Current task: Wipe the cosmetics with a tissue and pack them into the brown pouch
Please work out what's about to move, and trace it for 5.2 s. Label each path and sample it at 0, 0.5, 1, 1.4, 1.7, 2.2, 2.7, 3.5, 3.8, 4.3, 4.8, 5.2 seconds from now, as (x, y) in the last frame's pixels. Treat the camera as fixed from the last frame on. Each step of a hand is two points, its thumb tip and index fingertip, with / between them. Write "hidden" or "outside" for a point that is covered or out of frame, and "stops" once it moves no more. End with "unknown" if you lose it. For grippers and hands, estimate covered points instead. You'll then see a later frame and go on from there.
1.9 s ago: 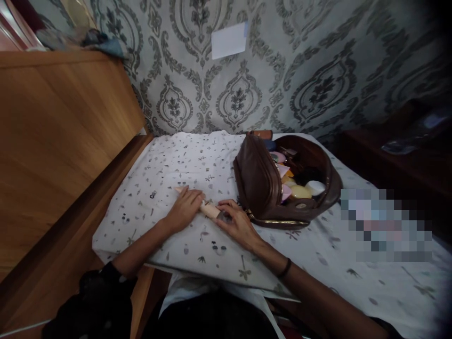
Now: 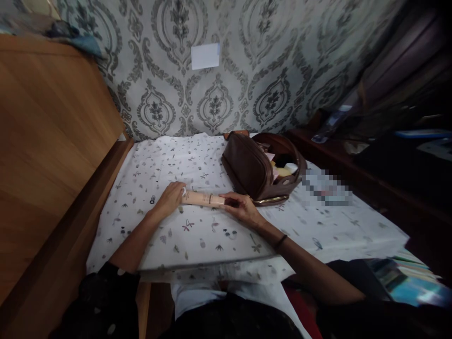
peach cosmetic tube: (202, 200) (202, 201) (203, 203) (202, 202) (202, 202) (202, 202) (197, 197) (198, 199) (196, 199) (197, 204) (194, 206) (198, 207)
crumpled white tissue: (184, 192) (182, 190) (182, 191) (182, 190) (182, 190) (183, 191) (177, 187) (173, 193) (171, 196) (175, 209) (213, 204) (175, 213)
left hand: (181, 190)/(187, 188) (180, 189)/(186, 186) (180, 190)/(185, 187) (181, 188)/(185, 186) (181, 189)/(185, 187) (182, 189)/(186, 188) (175, 186)/(179, 184) (201, 201)/(201, 197) (173, 199)/(175, 193) (172, 211)/(180, 207) (213, 209)/(212, 198) (174, 221)/(177, 203)
right hand: (220, 206)/(217, 198) (218, 208)/(217, 198) (219, 208)/(217, 199) (220, 207)/(217, 199) (219, 207)/(217, 200) (219, 206)/(217, 199) (213, 201)/(212, 192) (216, 206)/(212, 184) (215, 205)/(211, 197) (215, 208)/(212, 200) stops

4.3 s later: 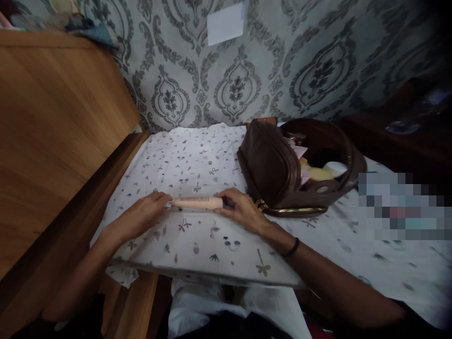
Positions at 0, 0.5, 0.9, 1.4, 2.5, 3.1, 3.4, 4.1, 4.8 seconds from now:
peach cosmetic tube: (196, 202) (193, 204) (196, 206) (190, 206) (192, 208) (194, 208) (195, 201) (214, 176) (221, 174)
crumpled white tissue: (168, 204) (214, 204) (170, 209) (218, 207) (211, 205) (163, 199) (164, 189) (206, 179) (191, 177)
left hand: (164, 207)/(174, 203) (213, 211)/(215, 198) (169, 217)/(175, 199) (216, 213)/(222, 198) (215, 210)/(218, 204) (170, 198)/(171, 200) (171, 182)/(171, 185) (199, 162)/(207, 171) unknown
right hand: (217, 209)/(215, 199) (217, 210)/(217, 202) (216, 212)/(214, 203) (215, 214)/(213, 189) (220, 212)/(213, 212) (217, 213)/(212, 207) (219, 209)/(218, 200) (222, 199)/(217, 186) (225, 195)/(222, 182)

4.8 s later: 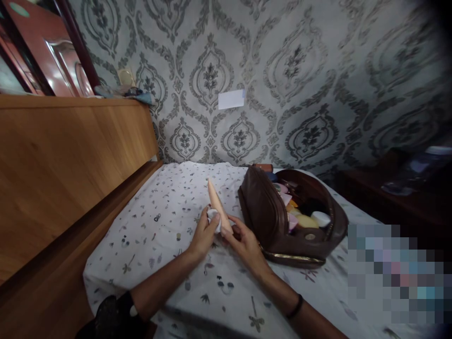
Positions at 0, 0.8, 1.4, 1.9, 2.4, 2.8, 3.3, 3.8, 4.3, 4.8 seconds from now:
peach cosmetic tube: (220, 208) (203, 225) (203, 217) (211, 203) (228, 213) (240, 223) (233, 226) (233, 226) (229, 227) (228, 224)
crumpled white tissue: (192, 207) (178, 202) (187, 212) (209, 222) (211, 234) (213, 235) (204, 238) (207, 236) (202, 243) (203, 232)
right hand: (221, 229)/(220, 216) (214, 242)/(209, 227) (220, 232)/(212, 237) (228, 223)/(221, 225) (226, 225)/(223, 221) (222, 228)/(223, 233) (222, 236)/(218, 222) (222, 230)/(219, 223) (226, 231)/(223, 226) (218, 228)/(218, 228)

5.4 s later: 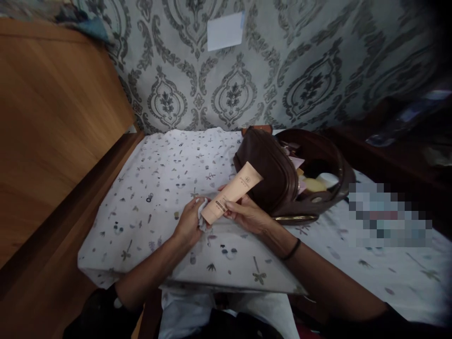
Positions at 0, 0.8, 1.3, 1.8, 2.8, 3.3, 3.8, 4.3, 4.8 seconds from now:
peach cosmetic tube: (231, 193) (228, 197) (248, 198) (358, 123) (294, 152) (292, 156) stops
crumpled white tissue: (202, 216) (191, 223) (223, 225) (204, 212) (184, 198) (179, 190) (173, 181) hidden hidden
brown leather pouch: (292, 177) (292, 177) (292, 177) (292, 177) (292, 177) (292, 177) (292, 177) (292, 177) (303, 181)
left hand: (209, 194)/(209, 201) (188, 193)/(200, 207) (229, 195)/(217, 209) unknown
right hand: (226, 203)/(220, 190) (202, 215)/(205, 194) (233, 213)/(236, 201) (348, 141)/(344, 125) (297, 147)/(297, 151) (295, 147)/(294, 147) (323, 130)/(316, 128) (307, 132)/(296, 130) (309, 133)/(296, 127)

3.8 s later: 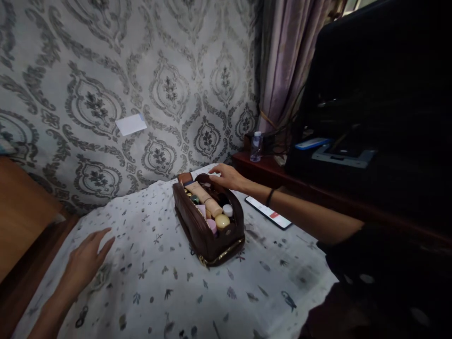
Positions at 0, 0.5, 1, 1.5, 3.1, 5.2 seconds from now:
right hand: (210, 176)/(208, 174) (206, 178)/(201, 177) (207, 178)/(200, 175) (204, 181)/(200, 177) (186, 165)/(187, 169) (191, 171)/(191, 167)

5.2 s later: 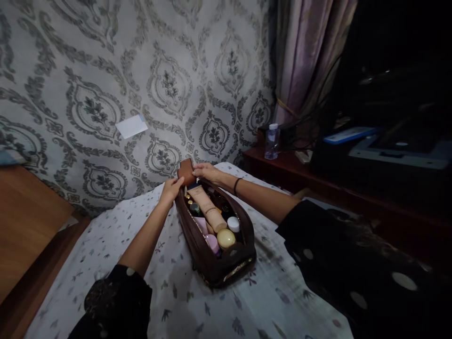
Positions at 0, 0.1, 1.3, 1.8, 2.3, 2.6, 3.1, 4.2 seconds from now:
right hand: (192, 175)/(192, 170) (191, 175)/(191, 169) (195, 175)/(198, 172) (195, 182)/(194, 179) (203, 189)/(195, 186) (216, 193)/(202, 189) (223, 218)/(216, 201) (224, 222)/(220, 218)

